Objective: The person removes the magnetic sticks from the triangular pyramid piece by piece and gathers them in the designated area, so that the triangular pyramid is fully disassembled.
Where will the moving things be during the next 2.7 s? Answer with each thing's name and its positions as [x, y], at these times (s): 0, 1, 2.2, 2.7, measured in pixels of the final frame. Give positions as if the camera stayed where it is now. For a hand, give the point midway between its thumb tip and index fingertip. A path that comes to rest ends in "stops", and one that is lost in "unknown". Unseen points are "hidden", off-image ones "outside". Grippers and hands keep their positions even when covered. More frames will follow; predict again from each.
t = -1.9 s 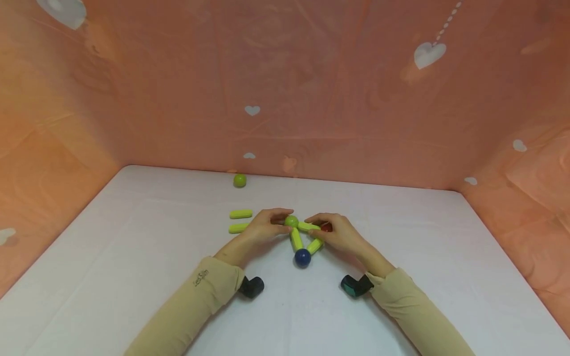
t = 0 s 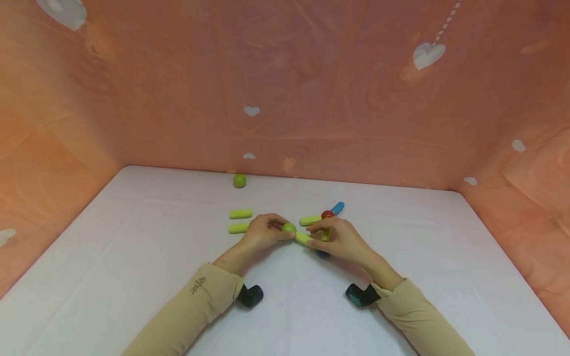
green magnetic ball: [289, 229] [289, 232] [289, 232] [290, 215]
dark blue magnetic ball: [322, 252] [323, 244] [338, 245] [338, 244]
red magnetic ball: [328, 215] [328, 215] [340, 217] [339, 217]
light blue magnetic stick: [338, 208] [338, 208] [349, 209] [349, 209]
yellow-green magnetic stick: [304, 239] [306, 240] [320, 243] [319, 242]
yellow-green magnetic stick: [310, 221] [310, 221] [323, 222] [322, 221]
left hand: [287, 231] [288, 234] [289, 232] [289, 215]
right hand: [305, 238] [305, 244] [318, 247] [317, 247]

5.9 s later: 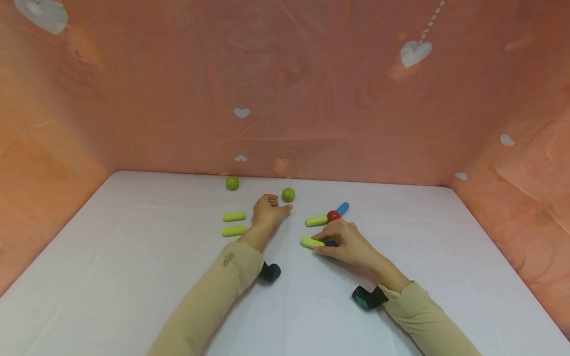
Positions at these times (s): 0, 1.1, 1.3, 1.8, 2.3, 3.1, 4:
red magnetic ball: [333, 216] [333, 216] [333, 216] [341, 218] [344, 221] [353, 220] [352, 221]
light blue magnetic stick: [343, 208] [343, 208] [343, 208] [356, 217] [361, 224] [370, 228] [370, 229]
yellow-green magnetic stick: [312, 243] [309, 244] [310, 245] [306, 246] [302, 242] [282, 248] [243, 243]
yellow-green magnetic stick: [316, 221] [316, 221] [316, 221] [324, 219] [326, 219] [335, 215] [334, 217]
left hand: [281, 203] [298, 241] [301, 244] [301, 248] [296, 243] [277, 250] [238, 245]

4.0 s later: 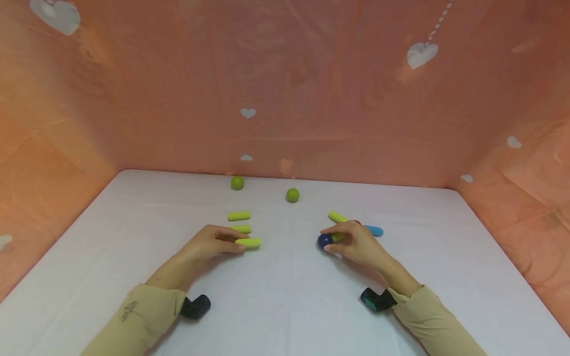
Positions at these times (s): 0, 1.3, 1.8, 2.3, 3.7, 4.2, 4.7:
dark blue magnetic ball: [325, 241] [320, 244] [311, 246] [309, 247] [301, 248] [301, 250] [289, 247]
red magnetic ball: [356, 222] [351, 224] [343, 226] [341, 232] [338, 240] stops
light blue magnetic stick: [374, 230] [370, 233] [361, 234] hidden hidden hidden hidden
yellow-green magnetic stick: [248, 242] [236, 248] stops
yellow-green magnetic stick: [338, 218] [334, 219] [326, 221] [321, 219] [322, 226] [323, 229] [324, 232]
yellow-green magnetic stick: [338, 236] [334, 239] [325, 240] [326, 238] [320, 244] stops
left hand: [243, 244] [231, 240] [247, 237] [273, 241] [303, 249] [302, 251] [289, 246]
right hand: [321, 242] [316, 244] [308, 246] [320, 236] [318, 244] stops

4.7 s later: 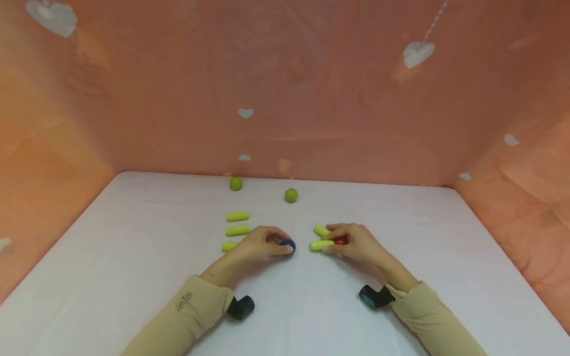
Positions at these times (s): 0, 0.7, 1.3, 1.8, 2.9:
dark blue magnetic ball: [288, 247] [283, 213] [287, 208] stops
left hand: [287, 246] [283, 211] [286, 205] [288, 205] [285, 211]

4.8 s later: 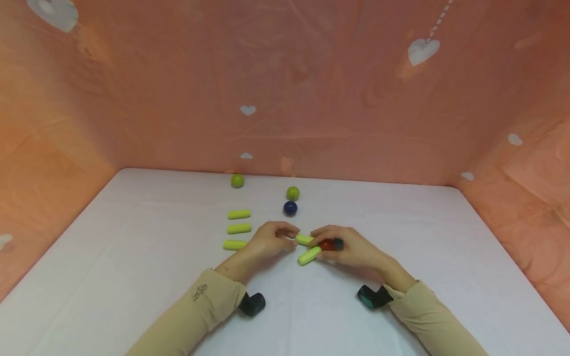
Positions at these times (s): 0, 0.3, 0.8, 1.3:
right hand: [311, 251] [318, 244] stops

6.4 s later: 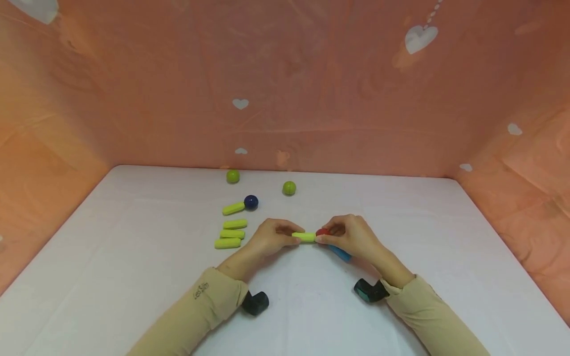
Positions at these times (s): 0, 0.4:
yellow-green magnetic stick: [304, 237] [288, 238]
left hand: [298, 237] [282, 238]

